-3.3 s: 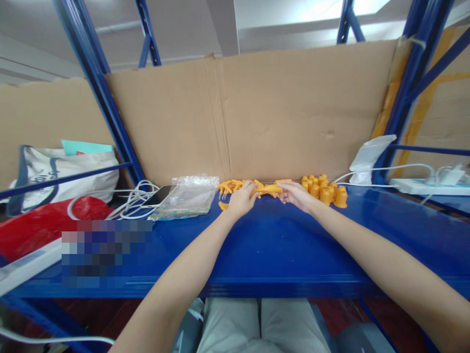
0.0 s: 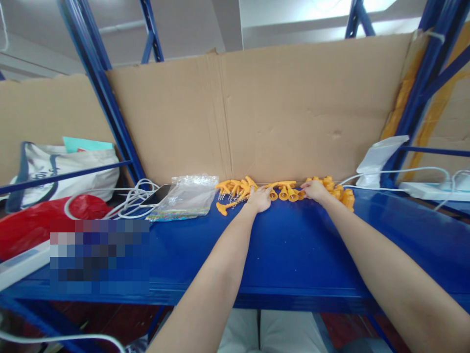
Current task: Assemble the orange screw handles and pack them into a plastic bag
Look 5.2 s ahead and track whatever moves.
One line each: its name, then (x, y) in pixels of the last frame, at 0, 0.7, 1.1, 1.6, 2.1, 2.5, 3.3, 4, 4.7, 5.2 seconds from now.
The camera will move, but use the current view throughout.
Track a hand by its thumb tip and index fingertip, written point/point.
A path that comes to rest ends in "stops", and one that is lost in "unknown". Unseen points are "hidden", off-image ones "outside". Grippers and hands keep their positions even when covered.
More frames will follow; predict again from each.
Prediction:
orange T-shaped screw handle: hidden hidden (247, 183) (256, 177) (258, 202) (250, 207) (255, 206) (253, 197) (257, 194) (260, 196)
orange bell-shaped sleeve: hidden hidden hidden hidden hidden hidden (292, 201) (284, 197) (279, 196) (280, 198)
left hand: (269, 195)/(272, 190) (262, 196)/(260, 191) (257, 192)/(258, 189) (259, 174)/(258, 173) (260, 188)/(251, 195) (247, 194)/(247, 196) (249, 205)/(251, 204) (248, 196)/(249, 194) (253, 200)/(256, 191) (254, 199)/(258, 192)
right hand: (304, 190)/(298, 188) (313, 186)/(311, 185) (309, 188)/(305, 184) (308, 186)/(307, 189) (308, 186)/(307, 188) (308, 190)/(309, 190) (288, 206)/(290, 205) (284, 202)/(279, 197) (277, 200)/(272, 199) (277, 201)/(271, 198)

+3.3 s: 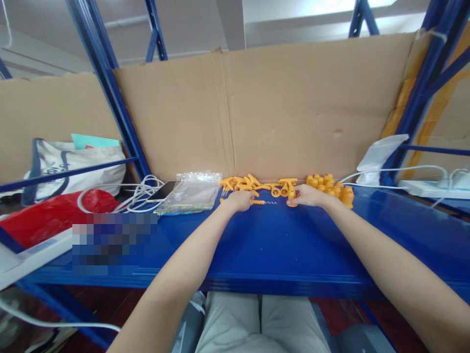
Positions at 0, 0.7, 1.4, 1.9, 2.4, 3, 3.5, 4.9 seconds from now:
orange T-shaped screw handle: (256, 202) (255, 193) (259, 191) stops
orange bell-shaped sleeve: (292, 198) (285, 194) (280, 193) (281, 195) (277, 189) stops
left hand: (251, 201)/(253, 200) (250, 192)/(251, 191) (255, 197)/(258, 188) stops
right hand: (289, 202)/(291, 201) (285, 199)/(281, 194) (278, 196)/(274, 195) (278, 197)/(272, 195) (281, 190)/(280, 184) (283, 186)/(286, 195) (280, 186)/(281, 192) (280, 182)/(285, 198)

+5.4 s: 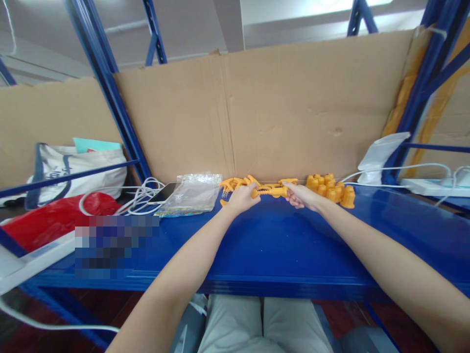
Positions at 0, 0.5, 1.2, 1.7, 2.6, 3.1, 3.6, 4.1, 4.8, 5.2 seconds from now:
orange T-shaped screw handle: (259, 192) (259, 193) (258, 192) (258, 193) (282, 174) (280, 179) (282, 179) stops
orange bell-shaped sleeve: (278, 192) (279, 193) (274, 192) (273, 193) (294, 177) (292, 181) (291, 182) hidden hidden hidden
left hand: (257, 196)/(256, 188) (257, 197)/(257, 189) (256, 196)/(254, 189) (261, 196)/(255, 190) (252, 197)/(253, 194) (255, 201)/(257, 198) (255, 199)/(255, 194) (254, 198)/(253, 193) (215, 198)/(202, 191) (218, 196)/(203, 191)
right hand: (282, 182)/(286, 196) (283, 185)/(286, 199) (278, 192)/(277, 192) (278, 191)/(277, 193) (295, 181)/(295, 174) (292, 188)/(290, 185) (292, 187)/(292, 185) (291, 187)/(292, 185) (286, 194)/(284, 186) (287, 196)/(283, 185)

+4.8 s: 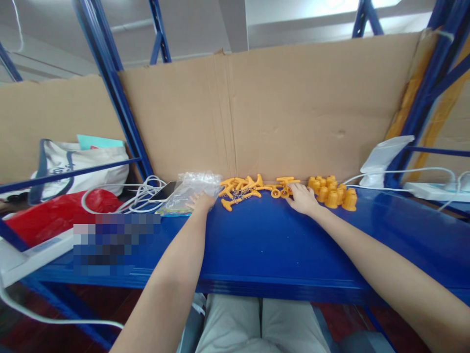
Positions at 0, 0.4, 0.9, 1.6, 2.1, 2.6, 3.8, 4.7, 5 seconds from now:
orange T-shaped screw handle: (285, 178) (285, 178) (285, 178) (285, 178) (285, 178) (285, 183) (282, 197) (276, 199) (273, 200)
orange bell-shaped sleeve: hidden hidden hidden hidden hidden (299, 182) (297, 185) (291, 192) (291, 194)
clear plastic bag with colorful header: (193, 192) (193, 191) (195, 189) (194, 186) (209, 166) hidden (255, 195) (249, 194) (249, 194)
left hand: (216, 197)/(203, 190) (219, 196)/(204, 190) (207, 196)/(208, 193) (193, 188)/(190, 183) (213, 175)/(217, 168) unknown
right hand: (287, 195)/(285, 187) (288, 197)/(285, 186) (288, 198)/(284, 186) (290, 193)/(286, 187) (289, 192)/(287, 186) (299, 182)/(293, 177) (301, 176)/(299, 176) (291, 188)/(292, 186) (291, 190)/(290, 188)

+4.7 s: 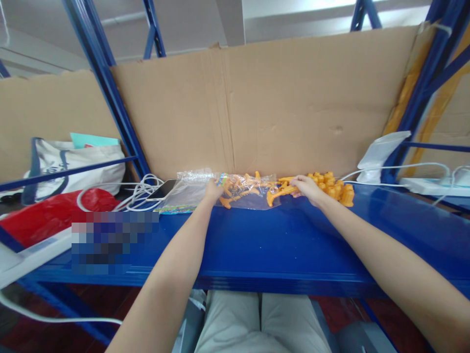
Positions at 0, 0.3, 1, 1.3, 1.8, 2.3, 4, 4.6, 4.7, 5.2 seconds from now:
orange T-shaped screw handle: (274, 196) (271, 197) (273, 196) (273, 196) (271, 196) hidden (254, 192) (254, 195) (255, 194) (254, 203)
orange bell-shaped sleeve: (289, 189) (289, 191) (288, 191) (288, 190) (286, 191) (281, 192) (271, 192) (271, 195) (272, 194) (270, 198)
clear plastic bag with colorful header: (248, 191) (248, 191) (248, 191) (247, 192) (246, 191) (242, 196) (258, 189) (269, 193) (270, 193) (272, 197)
right hand: (289, 185)/(290, 183) (289, 187)/(288, 185) (288, 186)/(289, 184) (288, 185)/(289, 184) (286, 187)/(286, 186) (279, 188)/(279, 186) (274, 193)/(275, 188) stops

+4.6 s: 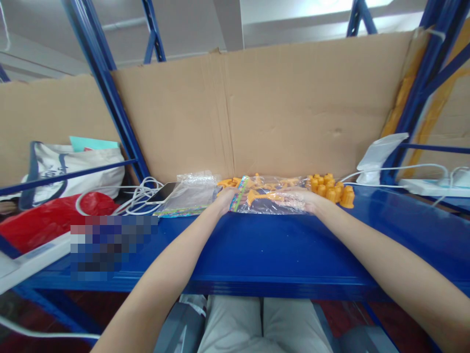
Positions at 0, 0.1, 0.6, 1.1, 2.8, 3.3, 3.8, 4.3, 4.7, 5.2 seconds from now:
orange assembled corkscrew: (289, 182) (289, 182) (289, 182) (289, 182) (289, 182) (289, 182) (289, 182) (291, 185) (297, 184) (308, 184)
orange T-shaped screw handle: (255, 197) (256, 196) (254, 205) (251, 204) (248, 206) (245, 207) (236, 201) stops
orange bell-shaped sleeve: (272, 197) (273, 196) (270, 200) (270, 204) (270, 208) (267, 209) (255, 201) stops
clear plastic bag with colorful header: (269, 195) (270, 195) (272, 199) (271, 201) (272, 201) (270, 200) (257, 194) stops
left hand: (241, 193)/(246, 190) (242, 194)/(247, 193) (247, 205)/(250, 197) (246, 202)/(249, 198) unknown
right hand: (277, 196)/(274, 193) (278, 196)/(276, 192) (276, 194)/(276, 192) (269, 200)/(273, 201) (278, 207)/(275, 203) (279, 201)/(278, 199) (298, 188)/(293, 188) (290, 194)/(286, 194) (307, 178)/(305, 177) (316, 170)/(313, 171)

